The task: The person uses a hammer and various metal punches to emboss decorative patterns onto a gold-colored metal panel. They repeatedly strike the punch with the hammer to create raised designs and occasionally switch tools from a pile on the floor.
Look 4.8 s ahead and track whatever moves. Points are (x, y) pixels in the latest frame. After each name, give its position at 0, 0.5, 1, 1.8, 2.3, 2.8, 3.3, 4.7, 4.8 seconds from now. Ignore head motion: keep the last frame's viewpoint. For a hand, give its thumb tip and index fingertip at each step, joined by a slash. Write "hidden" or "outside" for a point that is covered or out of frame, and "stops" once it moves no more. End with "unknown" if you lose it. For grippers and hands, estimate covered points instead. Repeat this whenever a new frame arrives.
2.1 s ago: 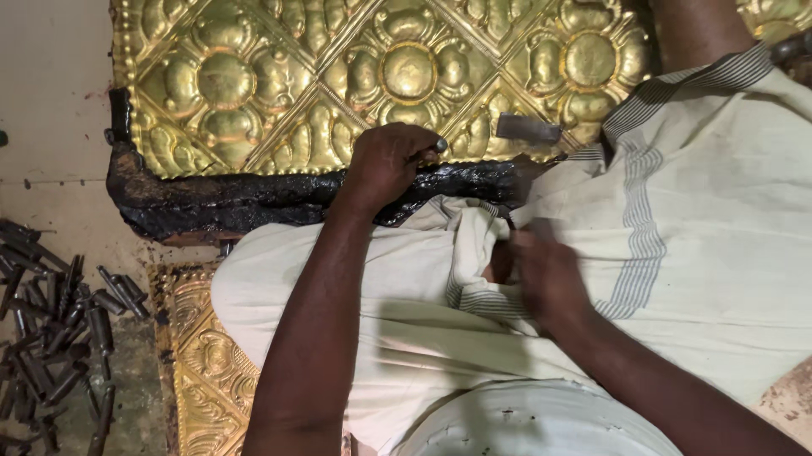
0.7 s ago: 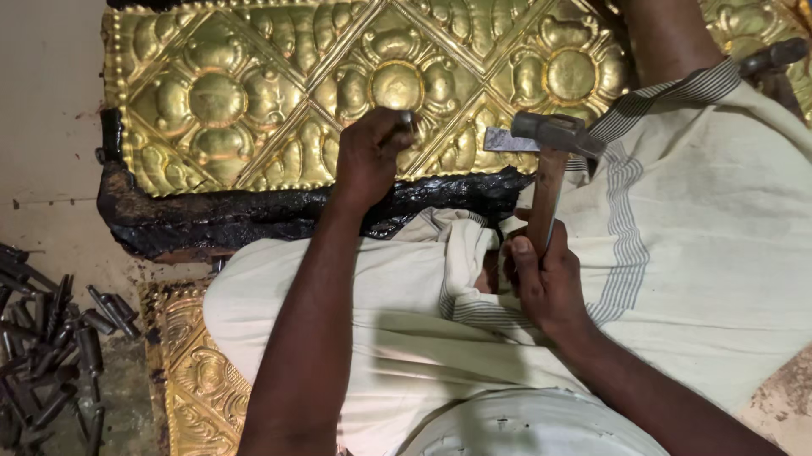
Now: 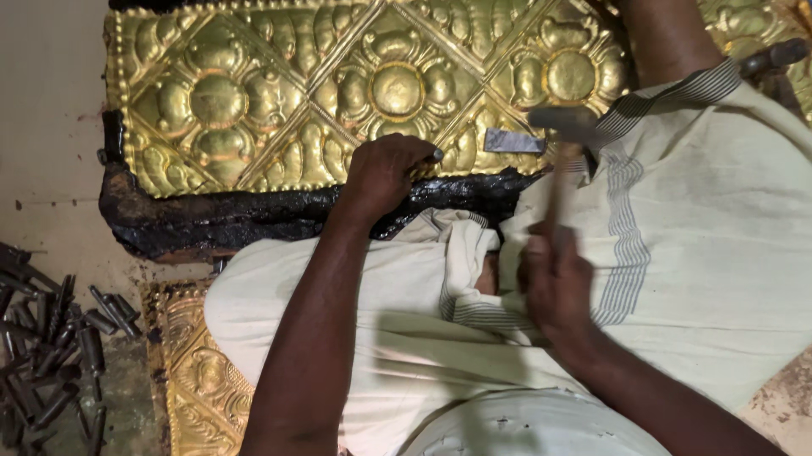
wooden-handled hammer with blue stripe: (558, 184) (612, 213) (616, 208) (537, 209) (660, 240) (486, 203) (514, 197) (493, 194) (554, 187)
left hand: (408, 164)/(433, 149) (414, 165)/(435, 149) (424, 159)/(435, 145) (417, 157)/(431, 143) (408, 167)/(433, 154) (409, 168)/(433, 152) (413, 161)/(434, 148) (426, 153)/(440, 145) (419, 154)/(437, 146)
right hand: (531, 238)/(531, 237) (535, 241)/(531, 247) (551, 246)/(545, 235) (517, 247)/(517, 238) (546, 248)/(529, 242) (509, 244)/(511, 249) (515, 240)/(516, 250) (513, 249)/(517, 246) (531, 236)/(527, 245)

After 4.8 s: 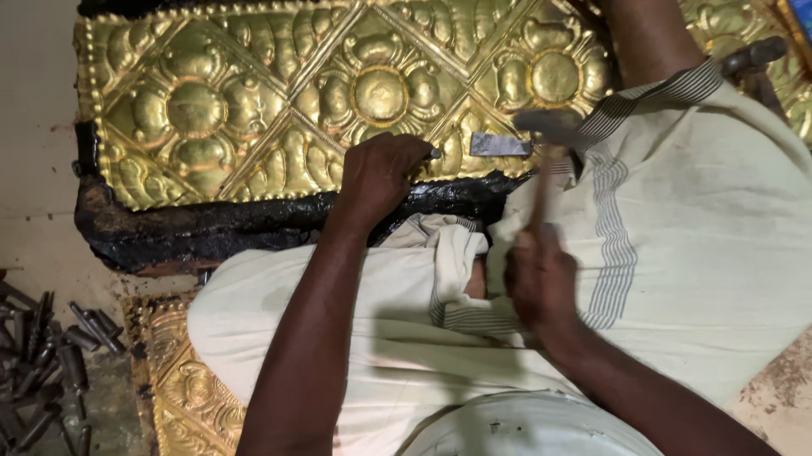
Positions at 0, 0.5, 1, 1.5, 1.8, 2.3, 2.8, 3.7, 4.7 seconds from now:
wooden-handled hammer with blue stripe: (544, 186) (529, 196) (489, 193) (534, 180) (485, 190) (573, 178) (701, 205) (492, 182) (484, 189)
slim steel punch: (426, 157) (389, 123) (427, 153) (426, 153) (428, 154) (431, 150) (430, 147) stops
left hand: (409, 156)/(427, 148) (406, 129)/(410, 122) (427, 158)/(432, 143) (424, 155)/(432, 142) (428, 159)/(432, 145) (429, 154)/(432, 142) (429, 151)/(432, 139) (430, 143)/(436, 132) (432, 151)/(435, 142)
right hand: (522, 235)/(519, 245) (513, 239)/(511, 234) (500, 244)/(503, 241) (524, 228)/(522, 235) (505, 236)/(510, 237) (532, 220)/(531, 229) (568, 214)/(552, 234) (506, 227)/(512, 229) (502, 229)/(506, 227)

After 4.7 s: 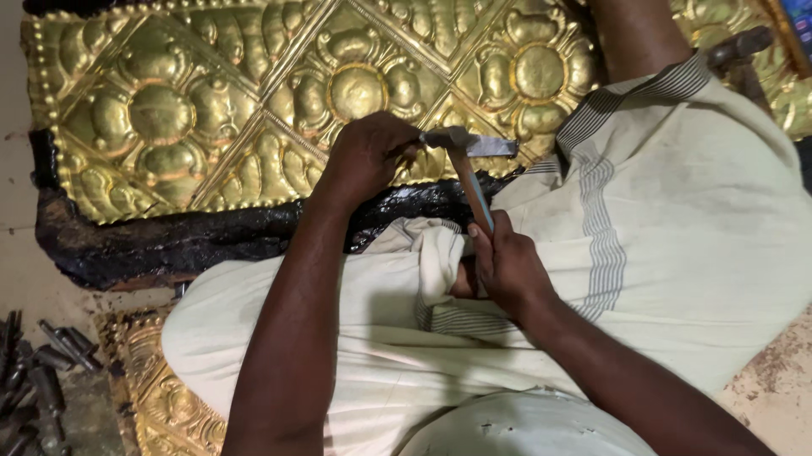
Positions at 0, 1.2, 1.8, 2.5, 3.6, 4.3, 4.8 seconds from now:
wooden-handled hammer with blue stripe: (471, 187) (480, 188) (690, 188) (513, 174) (483, 180) (677, 210) (483, 177)
slim steel punch: (412, 143) (419, 142) (422, 138) (426, 126) stops
left hand: (418, 150)/(421, 141) (420, 148)/(424, 134) (421, 143)/(425, 129) (427, 140)/(431, 124) stops
right hand: (490, 227)/(494, 225) (494, 234)/(499, 238) (565, 210)/(550, 221) (503, 223)/(503, 211) (516, 223)/(523, 219) (552, 220)/(545, 220) (504, 226)/(509, 230)

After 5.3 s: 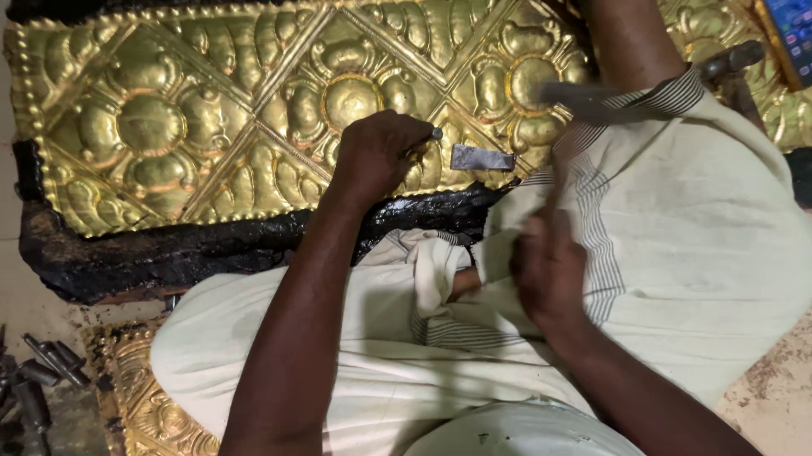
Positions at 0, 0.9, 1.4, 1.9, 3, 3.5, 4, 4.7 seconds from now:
wooden-handled hammer with blue stripe: (562, 168) (489, 185) (495, 182) (584, 172) (562, 168) (669, 212) (534, 179) (639, 170)
left hand: (418, 149)/(430, 131) (431, 139)/(437, 127) (428, 140)/(439, 125) (431, 139)/(441, 124) (424, 144)/(442, 125) (430, 138)/(443, 123) (438, 142)/(445, 118) (432, 138)/(438, 128)
right hand: (526, 223)/(520, 231) (488, 229)/(486, 228) (497, 239)/(500, 236) (534, 224)/(523, 233) (527, 220)/(521, 229) (551, 225)/(527, 247) (513, 225)/(506, 235) (560, 219)/(545, 225)

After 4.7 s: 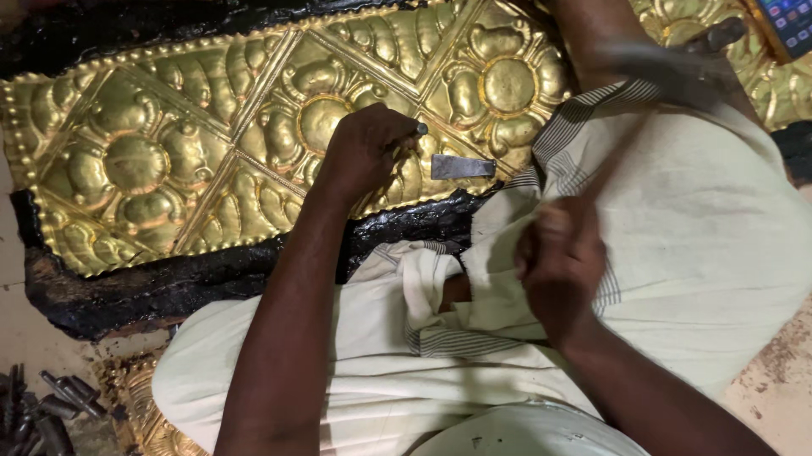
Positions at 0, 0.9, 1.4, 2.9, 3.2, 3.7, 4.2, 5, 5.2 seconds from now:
wooden-handled hammer with blue stripe: (617, 155) (519, 178) (477, 170) (680, 205) (588, 154) (659, 196) (482, 168) (482, 175) (563, 145)
slim steel punch: (412, 133) (417, 128) (413, 131) (424, 126) (422, 126) (427, 118) stops
left hand: (410, 141)/(416, 130) (412, 141)/(419, 124) (406, 140)/(422, 119) (417, 132)/(428, 117) (414, 135)/(425, 120) (416, 132)/(429, 114) (407, 136)/(431, 110) (419, 130)/(432, 112) (425, 120)/(432, 108)
right hand: (542, 211)/(529, 218) (497, 235)/(493, 231) (482, 227)/(487, 230) (552, 224)/(523, 219) (536, 215)/(523, 215) (528, 219)/(522, 227) (491, 214)/(496, 216) (497, 211)/(499, 213) (524, 203)/(517, 211)

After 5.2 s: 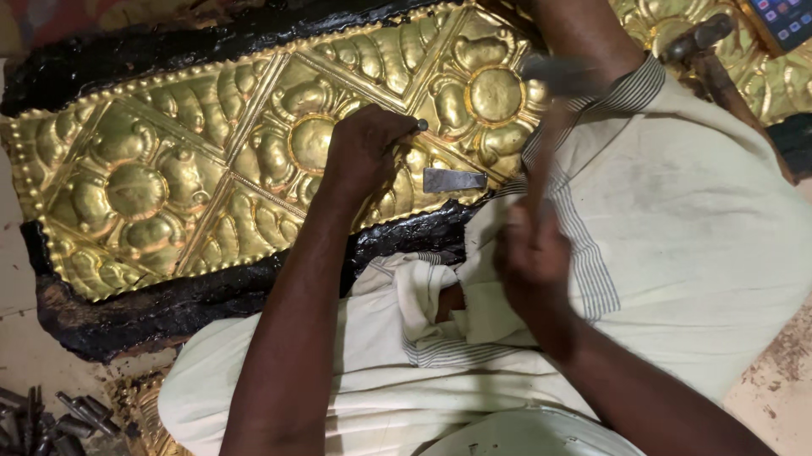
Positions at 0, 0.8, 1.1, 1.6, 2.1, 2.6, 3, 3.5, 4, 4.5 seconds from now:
wooden-handled hammer with blue stripe: (546, 152) (524, 176) (512, 163) (554, 146) (691, 175) (588, 182) (645, 202) (568, 145) (694, 174) (705, 218)
slim steel punch: (412, 129) (392, 101) (412, 118) (411, 127) (410, 128) (415, 129) (414, 126) stops
left hand: (410, 134)/(416, 121) (397, 114)/(403, 106) (414, 123)/(416, 114) (413, 133)/(420, 119) (412, 135)/(419, 120) (412, 137)/(420, 120) (406, 136)/(418, 119) (405, 135)/(418, 117) (414, 126)/(421, 114) (404, 129)/(417, 114)
right hand: (511, 211)/(505, 219) (486, 222)/(486, 225) (495, 216)/(491, 217) (520, 210)/(513, 208) (581, 210)/(565, 208) (513, 237)/(505, 225) (522, 242)/(516, 235) (536, 214)/(529, 221) (575, 219)/(565, 213) (556, 230)/(549, 223)

